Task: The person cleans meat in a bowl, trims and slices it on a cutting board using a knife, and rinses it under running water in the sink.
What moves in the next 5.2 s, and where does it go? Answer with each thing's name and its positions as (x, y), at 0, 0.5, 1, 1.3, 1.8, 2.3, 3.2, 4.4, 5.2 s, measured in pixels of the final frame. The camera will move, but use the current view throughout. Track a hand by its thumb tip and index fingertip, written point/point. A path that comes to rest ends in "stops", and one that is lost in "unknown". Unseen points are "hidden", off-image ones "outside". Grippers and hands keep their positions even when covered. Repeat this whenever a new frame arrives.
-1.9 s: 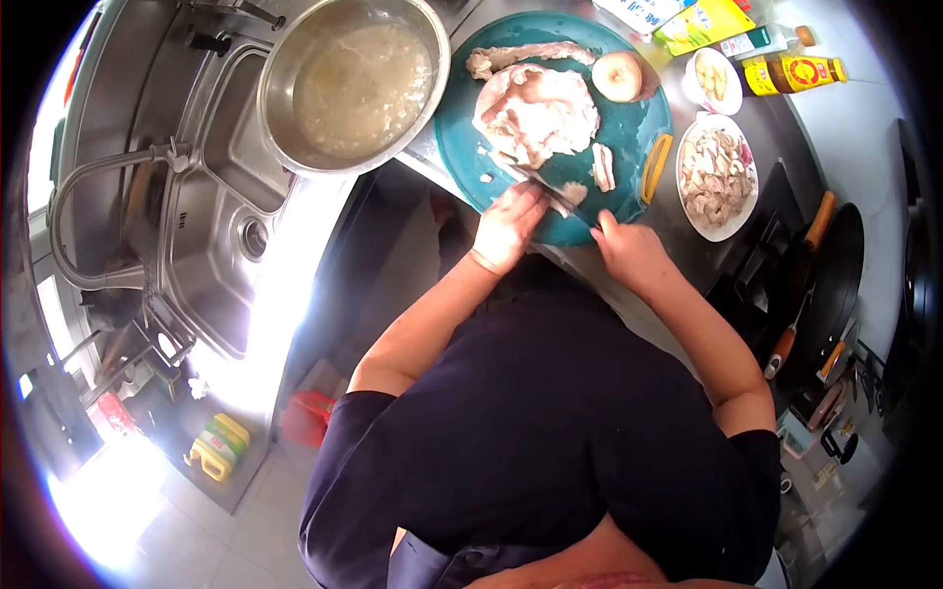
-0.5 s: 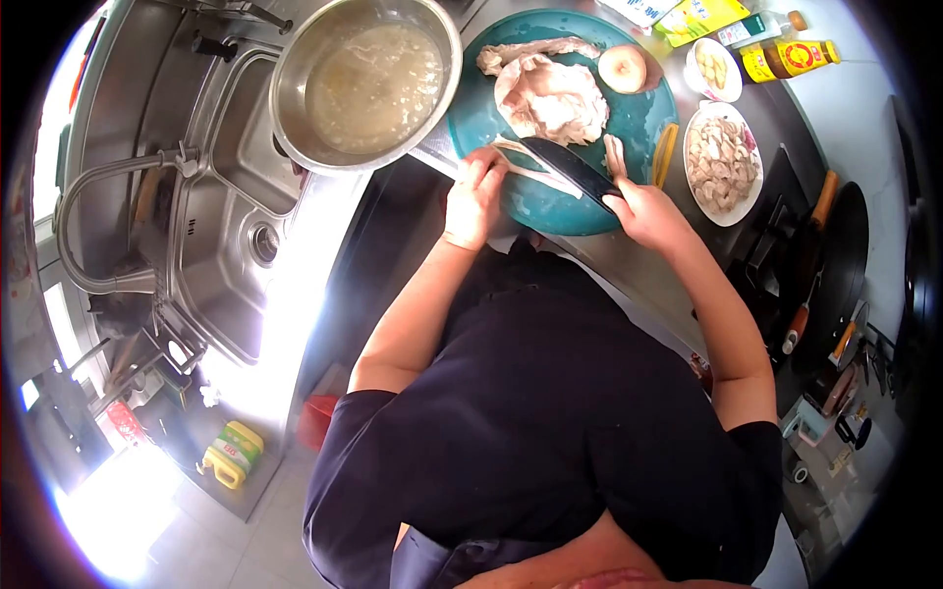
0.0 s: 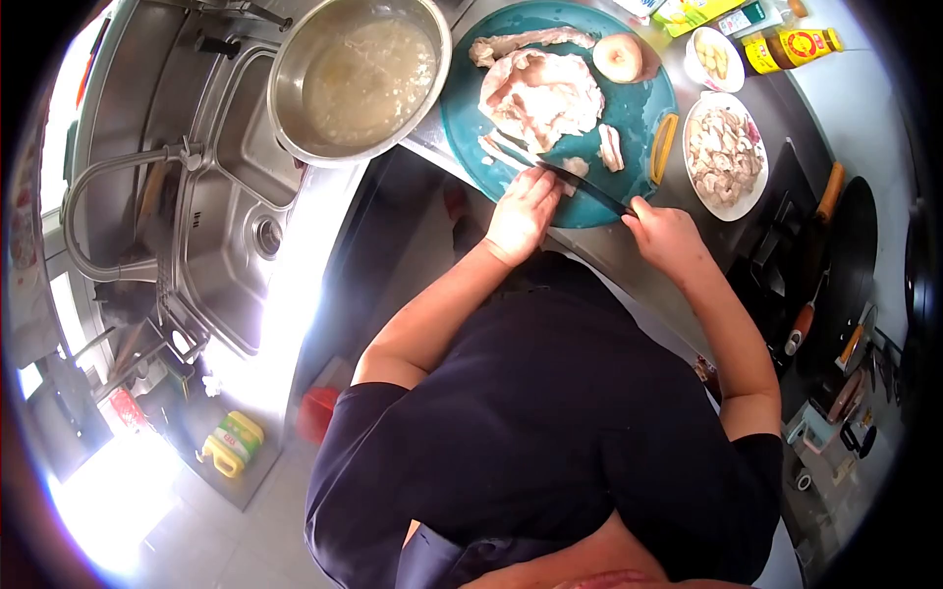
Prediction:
black kitchen knife: (581, 184) (592, 192) (592, 193) (660, 174) (645, 142) (636, 116) hidden hidden hidden
thin ragged strip of meat: (533, 163) (544, 171) (546, 173) (564, 181) (561, 136) (376, 30) (193, 263) (184, 266) (180, 275)
left hand: (551, 203)/(561, 183) (551, 221)/(565, 192) (549, 224)/(566, 201) (549, 195)/(566, 176) (563, 146)/(550, 150) (355, 8)/(368, 3) (198, 256)/(201, 240) (184, 267)/(185, 259) (174, 280)/(180, 276)
right hand: (628, 218)/(639, 214) (637, 225)/(648, 220) (636, 228)/(647, 226) (672, 222)/(681, 215) (651, 186)/(660, 175) (612, 146)/(614, 138) (200, 273)/(190, 270) (181, 278)/(188, 265) (174, 276)/(182, 273)

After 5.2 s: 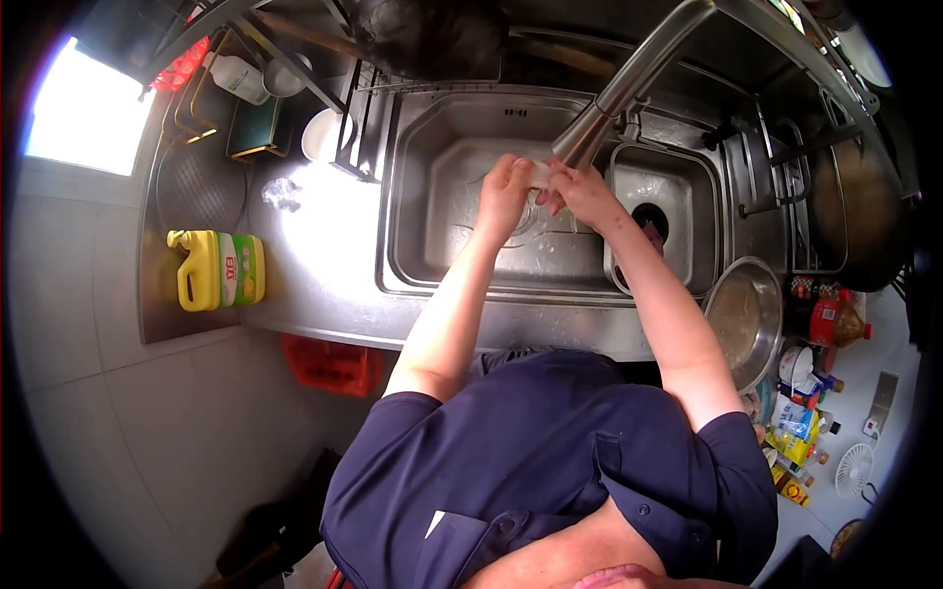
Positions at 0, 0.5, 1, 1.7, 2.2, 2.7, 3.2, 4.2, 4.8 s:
thin ragged strip of meat: (539, 177) (544, 181) (548, 186) (545, 189) (558, 175) (550, 193) (556, 194) (562, 196) (564, 198)
left hand: (525, 161)/(532, 172) (535, 150)/(548, 169) (545, 191)/(541, 155) (538, 195)/(547, 152) (539, 192)/(547, 191) (528, 201)/(546, 188) (552, 202)/(558, 208) (547, 200)/(551, 206) (518, 193)/(528, 184)
right hand: (540, 169)/(538, 175) (541, 174)/(542, 189) (575, 173)/(561, 183) (538, 174)/(539, 183) (578, 143)/(580, 133) (561, 160)/(560, 160) (551, 171)/(551, 174) (566, 170)/(566, 168) (549, 184)/(547, 184)

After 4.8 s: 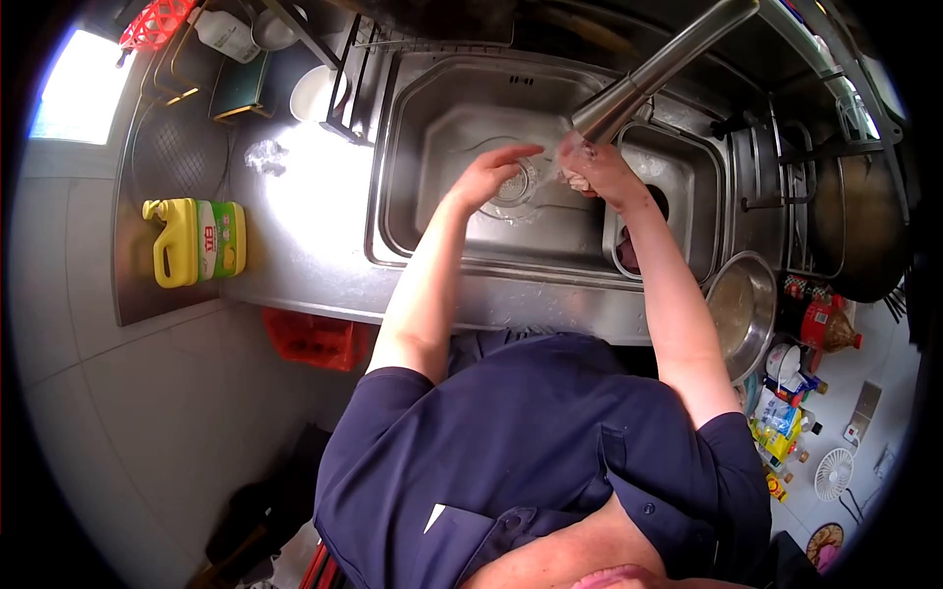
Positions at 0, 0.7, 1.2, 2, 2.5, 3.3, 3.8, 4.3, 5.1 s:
thin ragged strip of meat: (576, 174) (549, 151) (558, 153) (551, 155) (557, 169) (515, 181) (494, 191) (694, 406) (703, 460)
left hand: (525, 164)/(535, 155) (536, 130)/(550, 158) (553, 144)/(563, 153) (558, 160)/(564, 158) (559, 141)/(557, 138) (536, 168)/(531, 160) (504, 185)/(501, 185) (697, 408)/(693, 404) (698, 462)/(706, 460)
right hand: (562, 158)/(558, 158) (544, 147)/(542, 156) (554, 144)/(549, 138) (558, 147)/(550, 143) (665, 126)/(677, 112) (661, 204)/(673, 192) (681, 414)/(688, 413) (719, 421)/(720, 429) (747, 427)/(749, 427)

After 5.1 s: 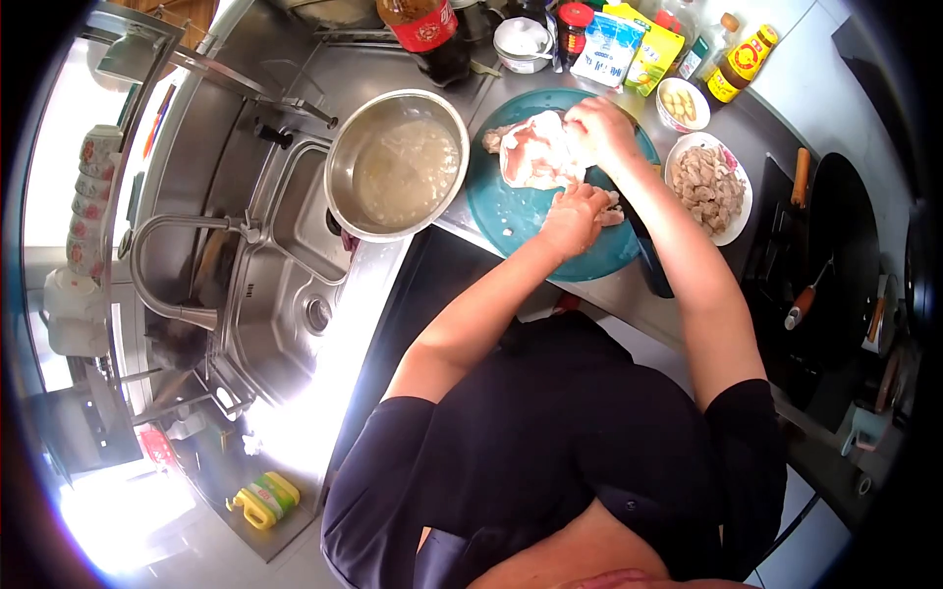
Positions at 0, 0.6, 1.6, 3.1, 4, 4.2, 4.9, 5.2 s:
black kitchen knife: (641, 239) (641, 239) hidden (569, 215) (563, 251) (560, 245) (507, 210) (575, 247)
large pale slab of meat: (541, 152) (542, 151) (537, 162) (538, 167) (531, 184) (531, 186) (532, 186) (545, 194)
small scrap of meat fat: hidden hidden hidden hidden (521, 223) (523, 224) (531, 233) (490, 225)
left hand: (605, 220)/(612, 203) (515, 186)/(520, 174) (527, 154)/(538, 153) (520, 172)/(516, 171) (522, 214)/(520, 227) (525, 220)/(525, 232) (533, 235)/(530, 238) (493, 223)/(499, 232)
right hand: (570, 125)/(571, 120) (537, 131)/(536, 130) (562, 166)/(559, 152) (592, 264)/(596, 243) (601, 285)/(598, 268) (597, 278)/(596, 265) (548, 237)/(555, 234) (610, 268)/(617, 264)

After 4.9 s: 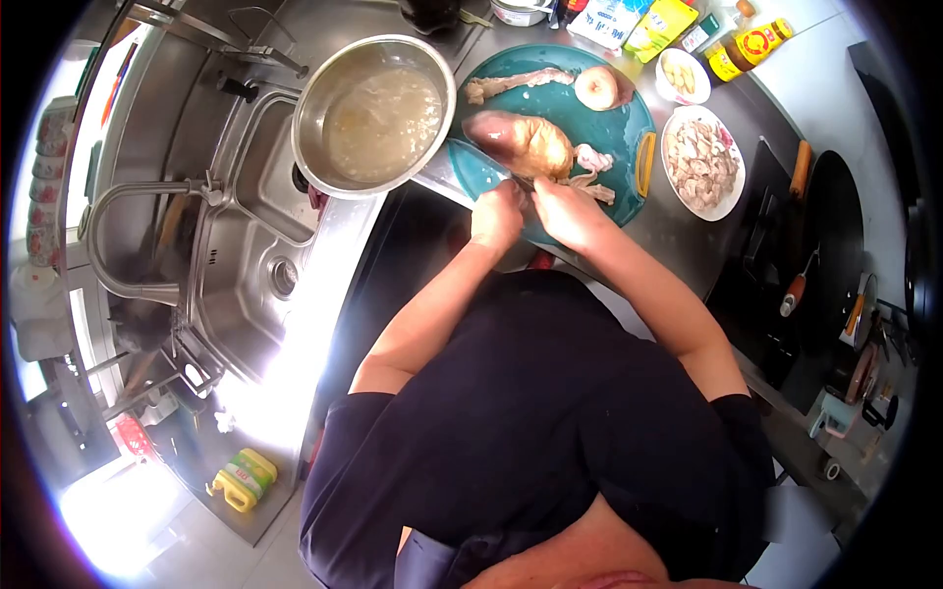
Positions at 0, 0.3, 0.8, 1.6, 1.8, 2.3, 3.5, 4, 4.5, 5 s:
black kitchen knife: (495, 166) (566, 210) (608, 168) (644, 186) (643, 185) (642, 167) (635, 163) stops
large pale slab of meat: (522, 143) (536, 152) (536, 152) (536, 152) (536, 152) (567, 128) (452, 56) (324, 81) (334, 78) (336, 73)
small scrap of meat fat: (517, 193) (475, 183) (308, 368) hidden hidden hidden hidden hidden hidden hidden
left hand: (520, 194)/(516, 198) (479, 181)/(486, 190) (307, 368)/(302, 359) (322, 365)/(320, 361) (464, 267)/(468, 251) (568, 133)/(576, 117) (423, 12)/(458, 1) (282, 77)/(307, 57) (298, 70)/(324, 53) (298, 64)/(322, 45)
right hand: (538, 198)/(545, 196) (603, 235)/(609, 230) (634, 221)/(638, 231) (646, 249)/(659, 234) (646, 240)/(657, 222) (650, 223)/(655, 206) (489, 70)/(491, 46) (366, 87)/(337, 67) (365, 73)/(348, 53) (374, 60)/(369, 49)

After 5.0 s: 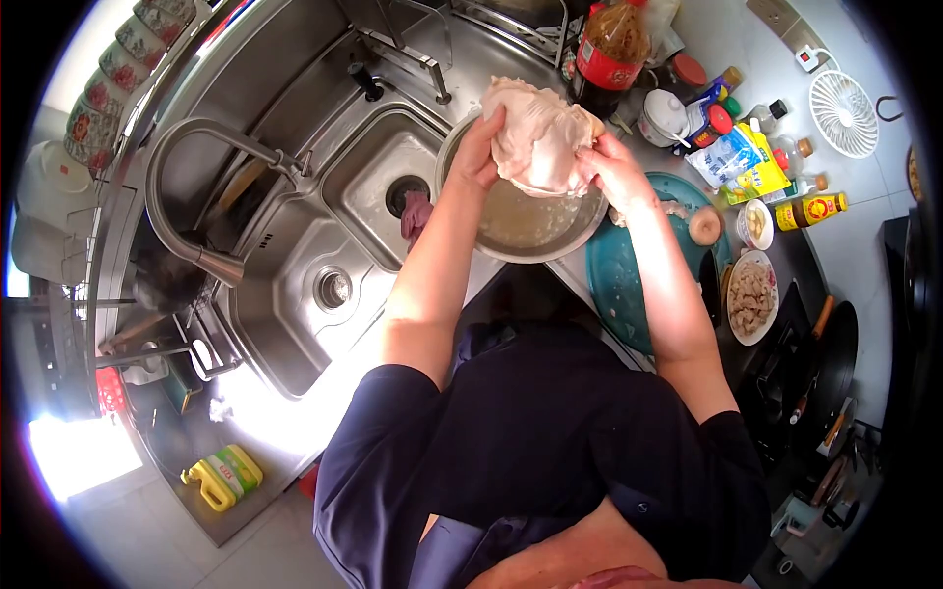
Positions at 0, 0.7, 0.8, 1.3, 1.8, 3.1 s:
large pale slab of meat: (541, 138) (569, 133) (588, 137) (699, 208) (671, 268) (676, 266)
left hand: (500, 106)/(519, 96) (558, 148)/(557, 99) (582, 156)/(585, 107) (677, 217)/(688, 189) (660, 269)/(659, 254) (648, 223)/(648, 202)
right hand: (578, 145)/(570, 129) (612, 158)/(604, 147) (624, 164)/(620, 152) (716, 226)/(721, 217) (682, 296)/(684, 291) (712, 252)/(714, 241)

